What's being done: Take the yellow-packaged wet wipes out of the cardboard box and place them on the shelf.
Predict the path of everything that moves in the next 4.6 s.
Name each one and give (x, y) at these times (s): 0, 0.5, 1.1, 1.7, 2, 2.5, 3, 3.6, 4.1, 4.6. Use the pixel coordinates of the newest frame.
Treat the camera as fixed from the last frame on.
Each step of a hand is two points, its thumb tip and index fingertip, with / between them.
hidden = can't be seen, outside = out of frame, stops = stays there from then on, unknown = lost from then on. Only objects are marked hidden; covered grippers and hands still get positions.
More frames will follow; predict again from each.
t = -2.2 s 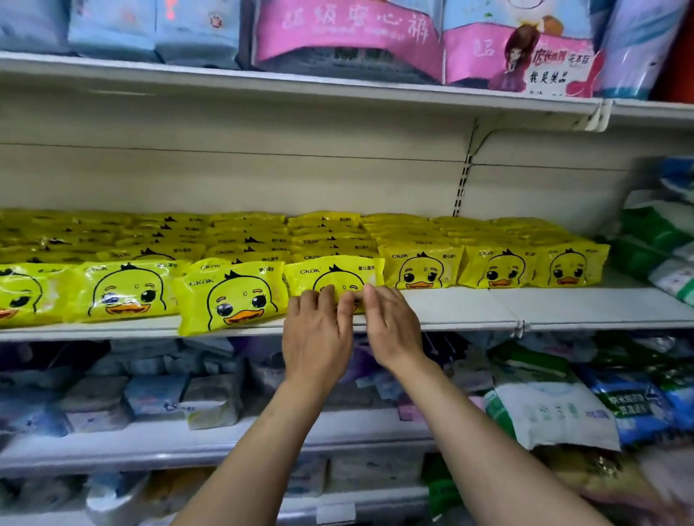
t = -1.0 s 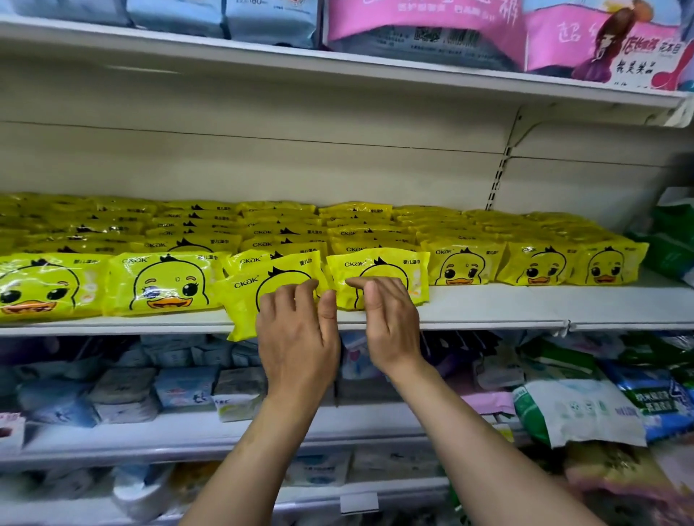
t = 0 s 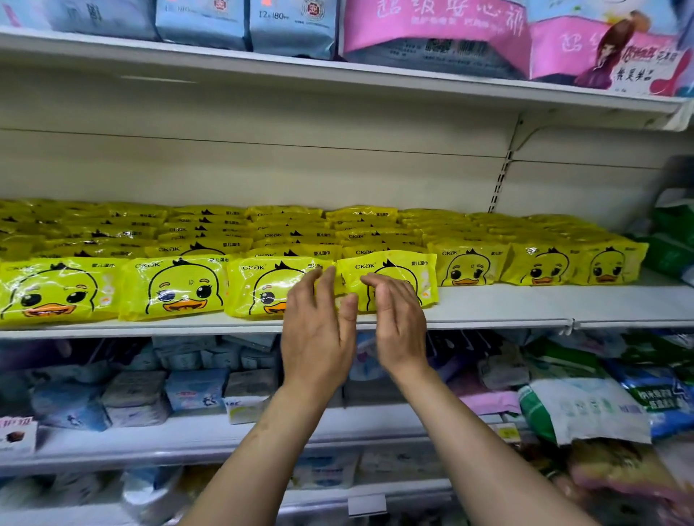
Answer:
yellow duck wet wipes pack: (388, 280) (388, 277) (389, 274) (386, 270) stops
left hand: (347, 288)/(328, 271) (402, 296)/(386, 293) (407, 283)/(382, 275) (403, 268)/(382, 275) (405, 269)/(384, 277) (400, 268)/(381, 262) (398, 264)/(379, 253) (395, 262)/(376, 250) (399, 266)/(381, 249) (408, 258)/(386, 249)
right hand: (388, 281)/(363, 279) (422, 292)/(397, 294) (421, 282)/(401, 290) (418, 262)/(401, 282) (421, 262)/(401, 283) (422, 258)/(402, 274) (420, 259)/(405, 269) (419, 259)/(408, 256) stops

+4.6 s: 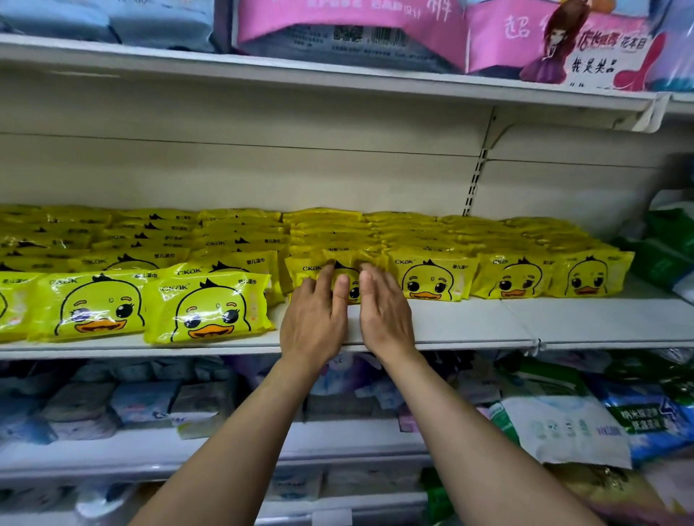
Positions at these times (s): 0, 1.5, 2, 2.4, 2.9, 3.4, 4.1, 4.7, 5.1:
yellow duck wet wipes pack: (208, 308) (208, 308) (206, 300) (224, 290) (223, 288) (223, 283) (230, 280) (236, 287) (236, 287)
left hand: (343, 276)/(331, 261) (312, 305)/(308, 277) (181, 326)/(196, 305) (208, 314)/(222, 294) (196, 295)/(214, 278) (194, 288)/(212, 267) (205, 274)/(209, 256) (183, 224)/(200, 235) (238, 205)/(226, 203)
right hand: (366, 272)/(360, 264) (365, 281)/(350, 283) (240, 319)/(234, 317) (243, 315)/(249, 311) (228, 304)/(232, 301) (221, 298)/(226, 291) (233, 281)/(239, 273) (250, 239)/(256, 239) (296, 205)/(305, 193)

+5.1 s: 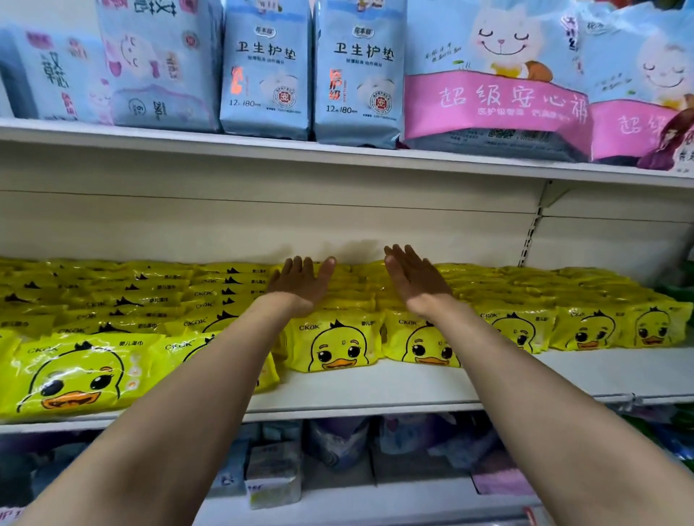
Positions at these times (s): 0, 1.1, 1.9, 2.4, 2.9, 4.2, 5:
yellow duck wet wipes pack: (425, 339) (425, 339) (425, 339) (425, 339) (425, 339) (440, 338) (438, 337)
left hand: (332, 261)/(307, 257) (342, 264)/(317, 260) (336, 258)/(317, 256) (343, 258)/(330, 259) (381, 237)/(364, 238) (455, 332)/(426, 315) (411, 334)/(407, 318)
right hand: (387, 261)/(387, 248) (379, 268)/(375, 259) (376, 266)/(371, 257) (371, 266)/(368, 259) (395, 249)/(387, 240) (479, 329)/(472, 314) (480, 331)/(481, 316)

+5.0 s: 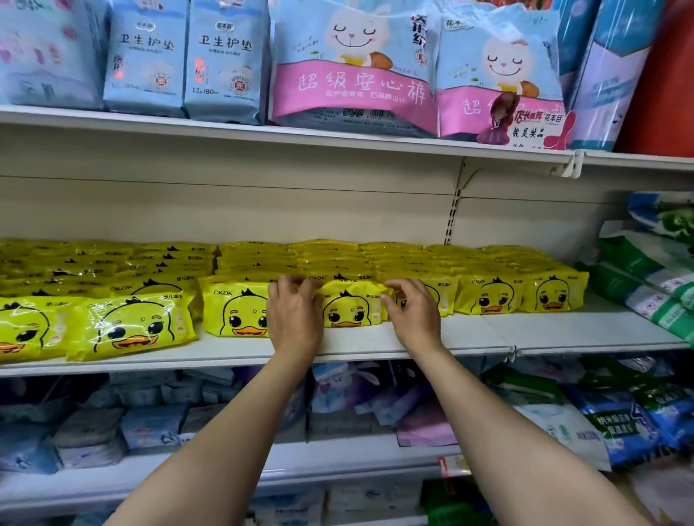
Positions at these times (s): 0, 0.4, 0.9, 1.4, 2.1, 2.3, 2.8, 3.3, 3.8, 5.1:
yellow duck wet wipes pack: (349, 304) (348, 305) (349, 318) (349, 305) (357, 292) (353, 293) (344, 296) stops
left hand: (318, 299)/(316, 286) (324, 297)/(319, 291) (317, 294)/(315, 295) (311, 286)/(305, 280) (313, 308)/(311, 307) (309, 305)/(308, 306) (307, 309)/(304, 303) (317, 314)/(312, 305) (341, 317)/(331, 314) (236, 323)/(234, 323)
right hand: (382, 296)/(384, 284) (377, 298)/(381, 294) (383, 290)/(389, 292) (380, 289)/(379, 291) (398, 282)/(392, 284) (396, 283)/(394, 285) (384, 285)/(384, 287) (384, 288)/(381, 295) (373, 292)/(366, 314) (258, 309)/(248, 323)

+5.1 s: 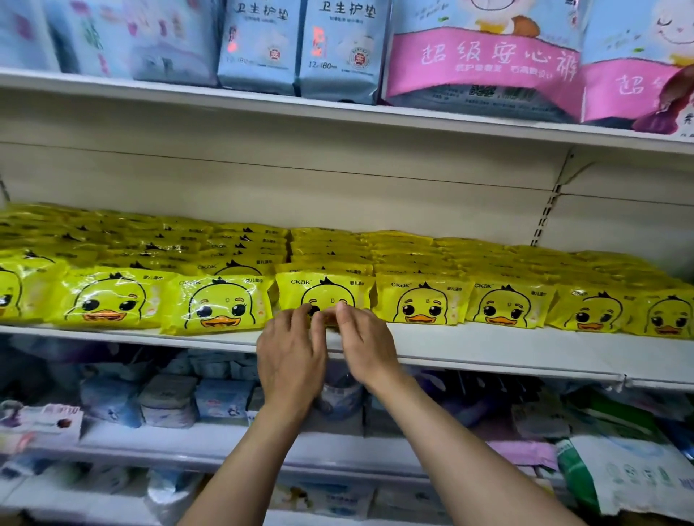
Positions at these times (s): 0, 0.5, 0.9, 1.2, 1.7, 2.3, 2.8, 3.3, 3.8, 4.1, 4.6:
yellow duck wet wipes pack: (219, 304) (219, 304) (219, 304) (219, 304) (219, 304) (219, 304) (219, 304) (219, 304) (223, 294) (226, 289) (225, 287)
left hand: (315, 315)/(310, 313) (315, 300)/(314, 297) (314, 295)/(309, 280) (315, 295)/(310, 281) (320, 287)/(295, 261) (314, 279)/(290, 261) (343, 311)/(324, 295) (274, 319)/(259, 308) (206, 322)/(211, 311) (211, 305)/(217, 293) (194, 293)/(208, 271)
right hand: (341, 303)/(324, 314) (336, 294)/(323, 298) (342, 295)/(336, 297) (357, 293)/(351, 288) (351, 298)/(353, 283) (354, 302)/(355, 286) (373, 305)/(370, 294) (309, 312)/(303, 296) (231, 313)/(233, 316) (224, 305)/(229, 307) (229, 288)/(224, 292)

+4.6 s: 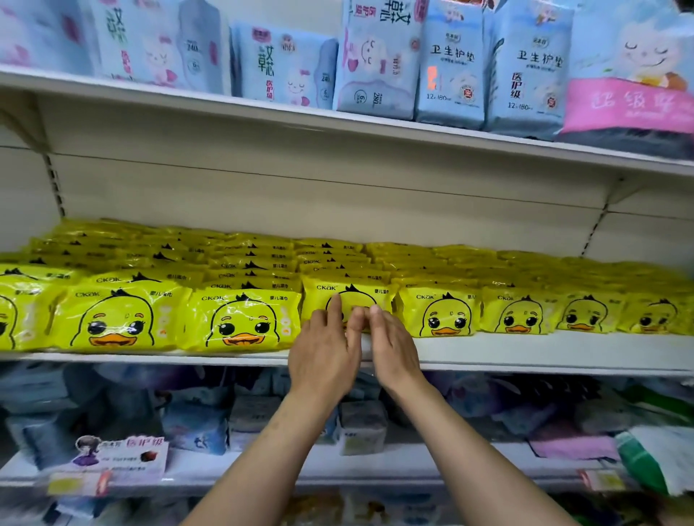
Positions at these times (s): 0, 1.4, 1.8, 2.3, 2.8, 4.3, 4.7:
left hand: (359, 311)/(336, 288) (356, 288)/(333, 283) (342, 237)/(322, 232) (348, 233)/(324, 232) (359, 237)/(339, 237) (361, 277)/(359, 292) (359, 284)/(354, 282)
right hand: (375, 305)/(349, 308) (374, 275)/(341, 301) (399, 240)/(372, 253) (382, 228)/(381, 226) (380, 232)/(382, 231) (396, 280)/(365, 288) (379, 282)/(361, 289)

